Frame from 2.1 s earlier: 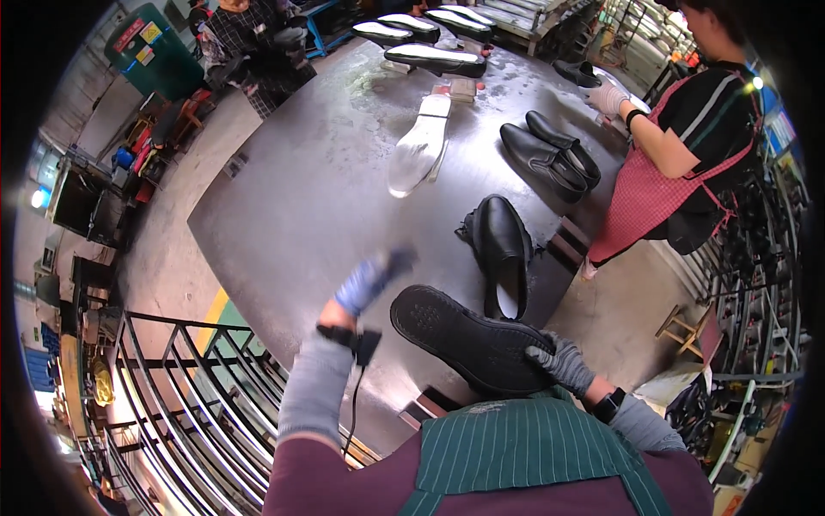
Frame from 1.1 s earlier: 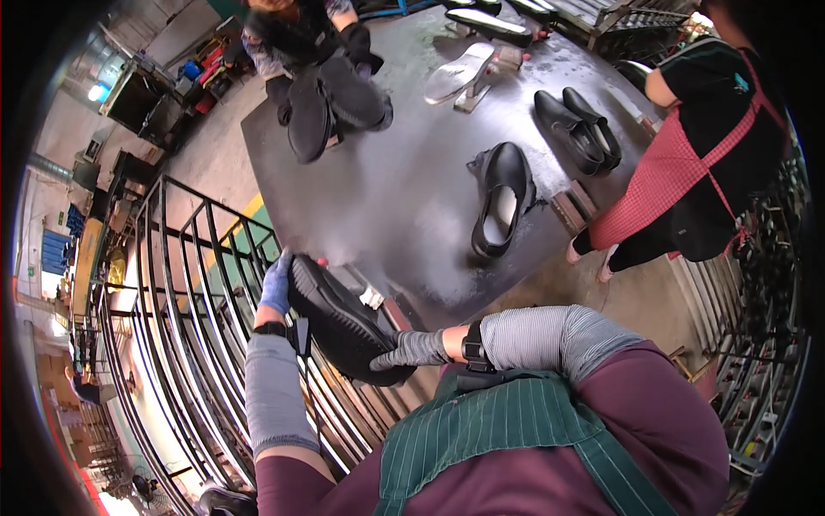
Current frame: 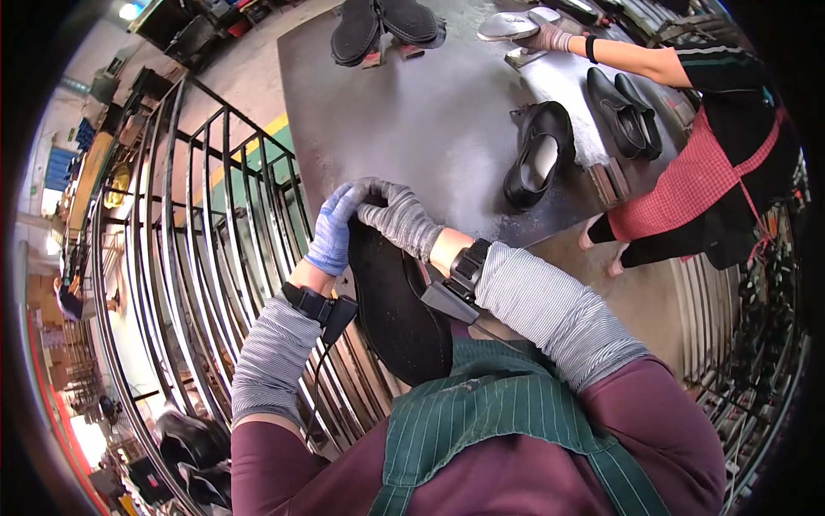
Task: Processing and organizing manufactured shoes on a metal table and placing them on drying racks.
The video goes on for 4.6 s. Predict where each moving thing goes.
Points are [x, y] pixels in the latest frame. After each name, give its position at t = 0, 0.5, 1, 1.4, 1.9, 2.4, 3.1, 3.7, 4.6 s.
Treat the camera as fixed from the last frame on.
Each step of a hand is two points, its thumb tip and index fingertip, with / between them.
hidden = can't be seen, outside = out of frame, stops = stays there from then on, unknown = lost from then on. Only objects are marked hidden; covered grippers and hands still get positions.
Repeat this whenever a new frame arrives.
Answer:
black leather slip-on shoe: [540, 154] [540, 154] [540, 154] [540, 154] [569, 172] [377, 237] [248, 382] stops
black leather slip-on shoe: [394, 297] [489, 438] [510, 123] [522, 143] [524, 131] [317, 270] [261, 421] stops
black leather slip-on shoe: [355, 34] [355, 34] [355, 34] [355, 34] [355, 34] [355, 34] [355, 34] [365, 44] [389, 236]
black leather slip-on shoe: [411, 19] [411, 19] [411, 19] [411, 19] [411, 19] [411, 19] [411, 19] [409, 22] [455, 124]
silver metal shoe last: hidden [396, 302] [380, 252] [419, 122] [555, 36] stops
left hand: [356, 192]/[373, 187] [485, 398]/[454, 344] [392, 294]/[376, 282] [391, 150]/[387, 140] [542, 195]/[524, 200] [383, 287]/[370, 286] [266, 291]/[239, 294] [360, 60]/[365, 66] [395, 291]/[401, 282]
right hand: [356, 212]/[352, 197] [464, 337]/[454, 332] [494, 177]/[506, 171] [514, 234]/[526, 231] [554, 238]/[575, 220] [531, 213]/[518, 195] [484, 176]/[486, 169] [429, 38]/[430, 52] [483, 197]/[472, 207]

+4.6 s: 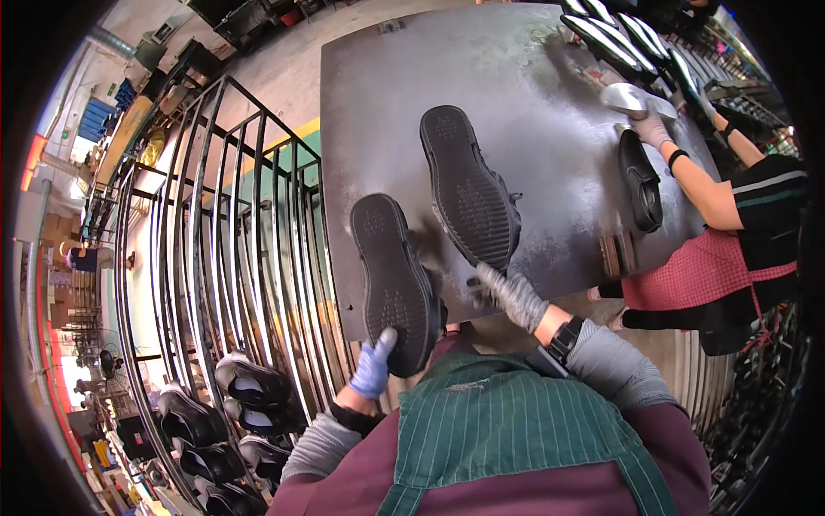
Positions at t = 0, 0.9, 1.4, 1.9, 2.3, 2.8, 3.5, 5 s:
black leather slip-on shoe: [393, 284] [389, 334] [497, 397] [572, 206] stops
black leather slip-on shoe: [469, 190] [469, 190] [469, 190] [468, 191] [483, 241] [480, 242] [385, 276] [468, 450]
silver metal shoe last: hidden hidden [398, 334] [385, 259] [419, 160] [562, 82] [562, 82] hidden
left hand: [388, 336]/[398, 325] [349, 234]/[370, 234] [435, 407]/[415, 366] [393, 307]/[382, 296] [391, 192]/[396, 178] [456, 175]/[474, 185] [362, 187]/[358, 189] [434, 427]/[408, 392]
right hand: [482, 267]/[474, 270] [361, 275]/[362, 246] [497, 393]/[502, 391] [493, 224]/[502, 205] [505, 283]/[515, 251] [523, 293]/[526, 289] [393, 330]/[391, 318] [456, 410]/[457, 412]

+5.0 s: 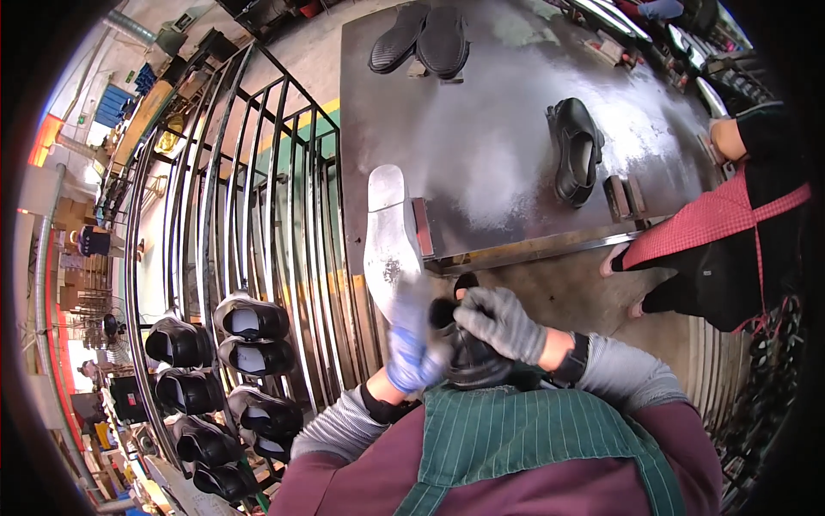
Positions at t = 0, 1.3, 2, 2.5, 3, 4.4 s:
black leather slip-on shoe: [575, 151] [569, 185] [405, 258] [344, 382] [327, 392] hidden
black leather slip-on shoe: [477, 351] [524, 151] [350, 260] [301, 387] hidden hidden
black leather slip-on shoe: [397, 39] [397, 39] [397, 39] [397, 39] [397, 39] [391, 95]
left hand: [438, 329]/[410, 284] [536, 113]/[533, 106] [391, 310]/[378, 291] [344, 405]/[331, 404] [325, 399]/[316, 403] [374, 121]/[389, 126]
right hand: [463, 305]/[464, 312] [541, 217]/[561, 207] [528, 299]/[526, 262] [532, 325]/[526, 293] [556, 321]/[556, 289] [468, 79]/[467, 96]

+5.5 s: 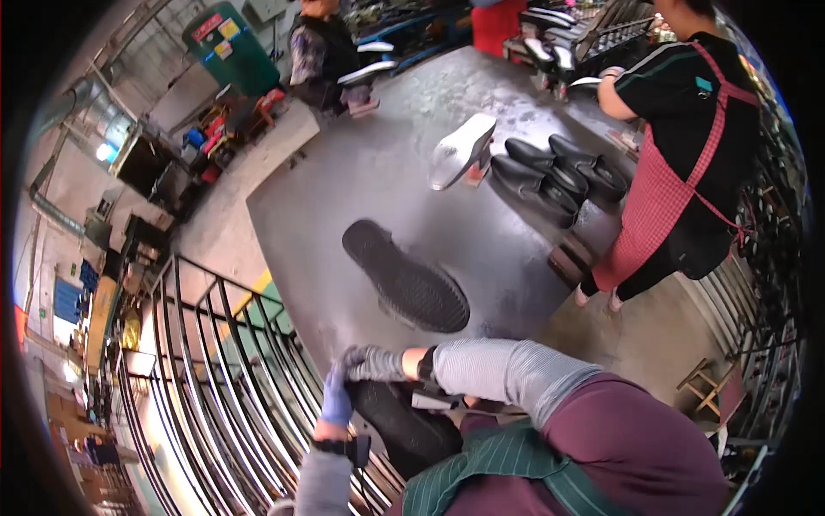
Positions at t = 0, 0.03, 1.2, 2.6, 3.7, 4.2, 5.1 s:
black leather slip-on shoe: [402, 423] [404, 426] [535, 354] [514, 270] stops
black leather slip-on shoe: [406, 276] [406, 276] [406, 276] [406, 276] [438, 317] [441, 315] [383, 416]
silver metal shoe last: hidden hidden [405, 431] [357, 226] [377, 218] [403, 191] [403, 191]
left hand: [351, 372]/[354, 354] [350, 369]/[356, 354] [413, 458]/[385, 449] [450, 276]/[437, 224] [354, 251]/[357, 247] [367, 303]/[394, 304] [347, 349]/[350, 353]
right hand: [343, 381]/[337, 374] [346, 380]/[339, 372] [537, 407]/[545, 393] [473, 292]/[510, 217] [467, 338]/[461, 322] [479, 276]/[492, 274] [421, 449]/[431, 442]

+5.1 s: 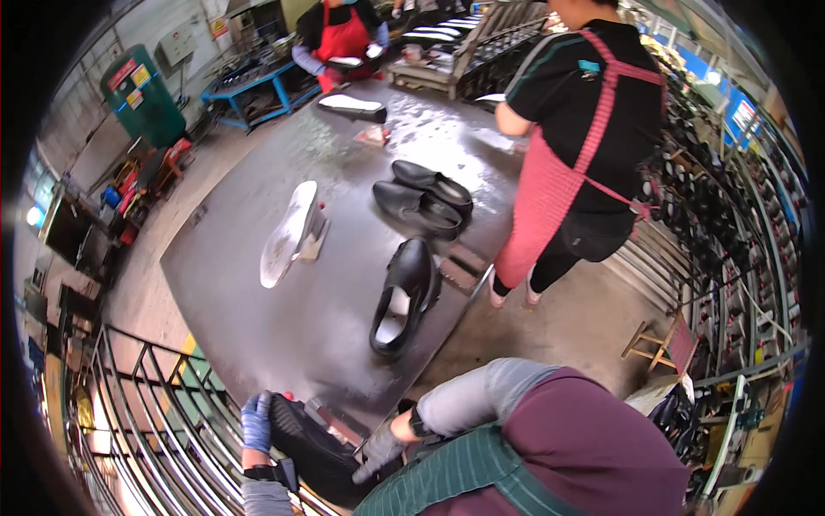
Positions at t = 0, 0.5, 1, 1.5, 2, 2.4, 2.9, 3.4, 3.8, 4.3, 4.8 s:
black leather slip-on shoe: [404, 297] [404, 297] [404, 297] [404, 297] [404, 297] [416, 301] [360, 373] outside hidden hidden hidden
black leather slip-on shoe: [316, 451] [336, 463] [415, 503] [333, 335] [370, 332] [362, 331] [326, 409] outside hidden hidden hidden
silver metal shoe last: hidden hidden [329, 468] [331, 461] [277, 364] [298, 238] [298, 238] [298, 238] [298, 238] [307, 223] [281, 300]
metal last heel piece with red knob: hidden hidden [298, 441] [290, 434] [276, 311] [303, 201] hidden hidden hidden [299, 191] [277, 268]
left hand: [266, 393]/[271, 397] [266, 407]/[277, 399] [429, 509]/[382, 490] [356, 486]/[340, 478] [276, 400]/[270, 389] [335, 317]/[350, 323] [372, 412]/[367, 415] outside [301, 490]/[287, 504] [329, 242]/[295, 220] [285, 337]/[258, 294]
right hand: [357, 476]/[368, 468] [273, 416]/[265, 410] [385, 477]/[374, 479] [356, 383]/[361, 365] [410, 393]/[416, 381] [437, 351]/[444, 321] [434, 366]/[408, 341] [396, 372]/[367, 360] [393, 361]/[380, 334] [477, 353]/[486, 329] [471, 353]/[475, 333]

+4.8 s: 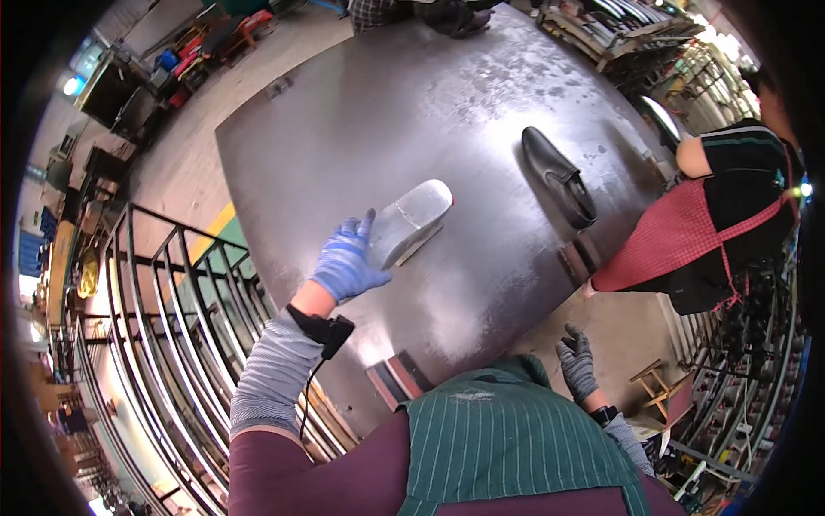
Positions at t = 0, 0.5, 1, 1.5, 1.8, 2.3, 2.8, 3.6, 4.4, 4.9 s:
silver metal shoe last: [397, 230] [336, 268] [319, 325] [357, 367] [362, 370] [375, 380] [371, 343] [371, 343] [371, 343] [386, 387]
soft black leather shoe upper: [558, 177] [558, 177] [558, 177] [558, 177] [558, 177] [558, 177] [554, 182] [463, 202] [342, 342] [384, 391]
metal last heel piece with red knob: [428, 201] [364, 319] [360, 374] [389, 428] [394, 412] [451, 444] [617, 345] [552, 255] [374, 425] [406, 414]
left hand: [384, 273]/[361, 210] [345, 292]/[369, 280] [327, 349]/[347, 333] [374, 394]/[379, 366] [424, 421]/[360, 391] [419, 436]/[384, 395] [559, 209]/[540, 222] [489, 324]/[445, 270] [342, 310]/[349, 277] [411, 397]/[401, 365]
right hand: [559, 346]/[568, 328] [558, 358]/[565, 340] [568, 352]/[568, 335] [441, 414]/[435, 397] [408, 421]/[402, 430] [454, 407]/[452, 403] [618, 357]/[611, 366] [524, 275]/[512, 269] [373, 398]/[358, 411] [393, 420]/[391, 406]

